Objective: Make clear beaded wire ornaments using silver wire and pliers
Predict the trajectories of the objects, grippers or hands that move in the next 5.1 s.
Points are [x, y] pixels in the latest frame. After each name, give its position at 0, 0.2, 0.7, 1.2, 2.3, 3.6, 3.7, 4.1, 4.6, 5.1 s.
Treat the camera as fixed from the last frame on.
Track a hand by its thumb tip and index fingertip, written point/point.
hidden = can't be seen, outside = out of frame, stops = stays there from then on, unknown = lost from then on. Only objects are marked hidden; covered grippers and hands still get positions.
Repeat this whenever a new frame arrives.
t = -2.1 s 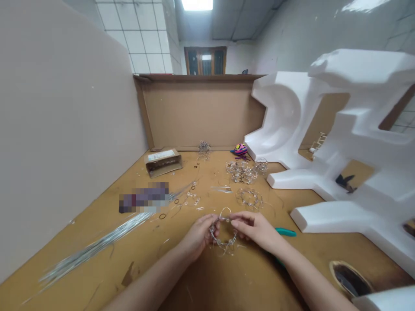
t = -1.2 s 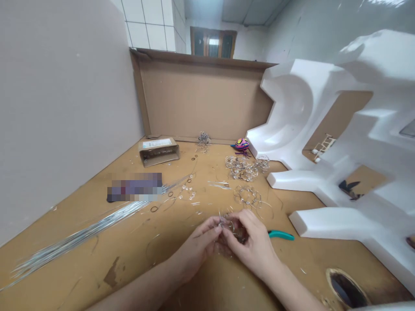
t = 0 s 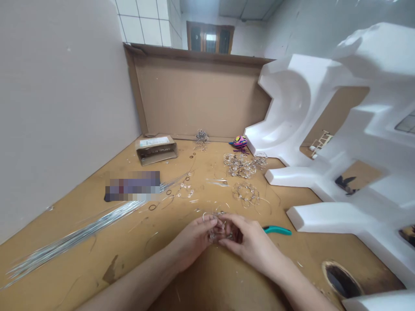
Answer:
clear beaded silver wire ornament: [220, 228] [221, 226] [222, 228] [225, 227] [225, 231] [225, 233] [223, 236] [221, 240] [226, 237] [221, 252]
left hand: [219, 219]/[223, 227] [222, 226]/[224, 226] [232, 249]/[230, 226] [221, 241]/[222, 208] [233, 252]/[216, 199] [218, 234]/[223, 231] [218, 234]/[215, 236] [218, 221]/[211, 225] [228, 258]/[241, 231] [215, 229]/[221, 212]
right hand: [225, 239]/[217, 220] [227, 235]/[226, 230] [227, 235]/[229, 235] [233, 234]/[236, 232] [228, 254]/[234, 195] [218, 244]/[217, 224] [217, 250]/[215, 230] [217, 264]/[218, 250] [219, 258]/[212, 237] [224, 284]/[215, 267]

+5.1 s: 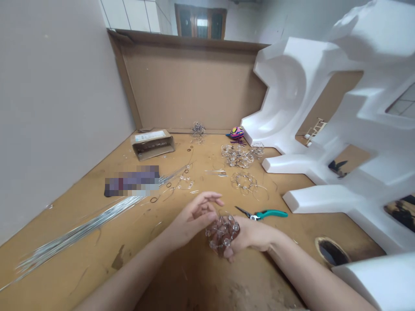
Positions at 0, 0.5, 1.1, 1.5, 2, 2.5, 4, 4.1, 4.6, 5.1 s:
clear beaded silver wire ornament: [223, 234] [225, 239] [226, 234] [227, 222] [225, 224] [224, 224] [222, 220] [221, 220] [226, 213] [230, 203]
left hand: [216, 214]/[222, 199] [216, 219]/[229, 234] [219, 212]/[213, 222] [214, 206]/[216, 199] [217, 207]/[215, 215] [213, 204]/[211, 217] [214, 202]/[211, 208] [213, 202]/[211, 206] [208, 200]/[210, 198] [217, 213]/[211, 189]
right hand: [227, 261]/[218, 248] [236, 268]/[224, 254] [234, 262]/[225, 248] [225, 245]/[220, 229] [224, 243]/[222, 227] [227, 250]/[222, 235] [226, 240]/[217, 208] [226, 240]/[217, 209] [239, 224]/[221, 206] [240, 204]/[218, 204]

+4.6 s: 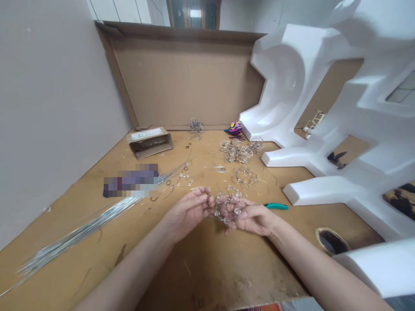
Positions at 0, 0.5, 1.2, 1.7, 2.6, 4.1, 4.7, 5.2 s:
clear beaded silver wire ornament: [227, 208] [230, 198] [223, 207] [224, 206] [222, 206] [229, 212] [224, 217] [231, 223]
left hand: [208, 197]/[210, 194] [217, 209]/[210, 185] [212, 202]/[214, 204] [218, 201]/[216, 206] [220, 203]/[220, 209] [220, 215]/[229, 209] [217, 208]/[218, 216] [219, 214]/[219, 222]
right hand: [240, 218]/[221, 202] [241, 199]/[218, 200] [228, 201]/[215, 205] [236, 201]/[222, 195] [226, 205]/[226, 192] [231, 203]/[226, 192] [226, 215]/[223, 204] [228, 209]/[227, 205]

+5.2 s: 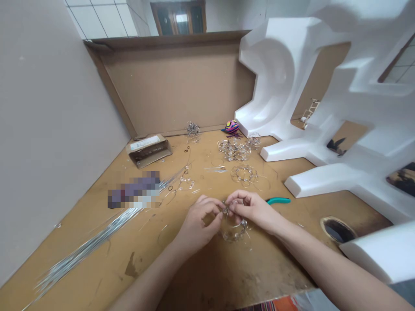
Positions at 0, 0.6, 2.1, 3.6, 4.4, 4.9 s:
clear beaded silver wire ornament: [233, 221] [229, 221] [232, 216] [228, 207] stops
left hand: [221, 214]/[221, 222] [219, 204]/[221, 213] [219, 204]/[218, 200] [223, 213]/[220, 190] [229, 218]/[224, 195] [229, 221]/[227, 195]
right hand: [228, 208]/[227, 204] [229, 211]/[226, 206] [234, 191]/[233, 198] [232, 196]/[229, 192] [236, 190]/[225, 191] [238, 194]/[226, 190]

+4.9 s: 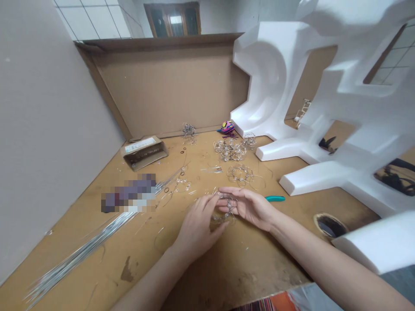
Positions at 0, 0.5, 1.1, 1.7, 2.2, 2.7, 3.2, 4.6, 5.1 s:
clear beaded silver wire ornament: [223, 209] [224, 208] [222, 207] [220, 209] [216, 206] [212, 213] [209, 212] [218, 223] [219, 230]
left hand: [226, 221]/[223, 196] [221, 221]/[233, 202] [217, 212]/[213, 203] [212, 207]/[210, 200] [206, 206]/[203, 199] [204, 210]/[201, 205] [202, 201]/[203, 198] [216, 208]/[219, 211] [221, 211]/[222, 216]
right hand: [234, 194]/[221, 190] [224, 209]/[219, 189] [224, 224]/[218, 193] [221, 238]/[217, 187] [226, 216]/[223, 203] [223, 231]/[219, 190] [223, 235]/[219, 187] [228, 197]/[226, 201] [221, 215]/[220, 209]

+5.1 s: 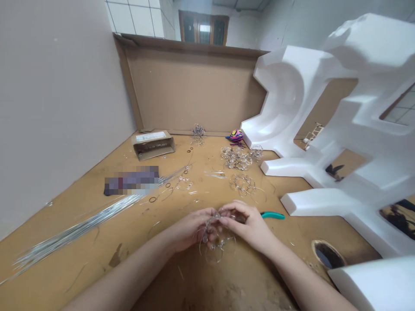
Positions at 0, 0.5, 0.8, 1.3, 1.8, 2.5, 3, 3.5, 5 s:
clear beaded silver wire ornament: [215, 235] [217, 220] [225, 231] [222, 215] [222, 218] [217, 222] [218, 221] [215, 221] [215, 216]
left hand: [221, 217]/[220, 222] [214, 217]/[215, 217] [220, 232]/[229, 231] [220, 229]/[215, 191] [230, 239]/[211, 189] [227, 246]/[213, 189] [231, 248]/[216, 192] [229, 234]/[224, 218] [222, 228]/[216, 213]
right hand: [221, 220]/[219, 215] [218, 236]/[217, 199] [218, 242]/[212, 206] [220, 229]/[220, 193] [211, 233]/[226, 188] [213, 247]/[217, 192] [209, 239]/[224, 189] [219, 236]/[215, 196] [248, 185]/[237, 184]

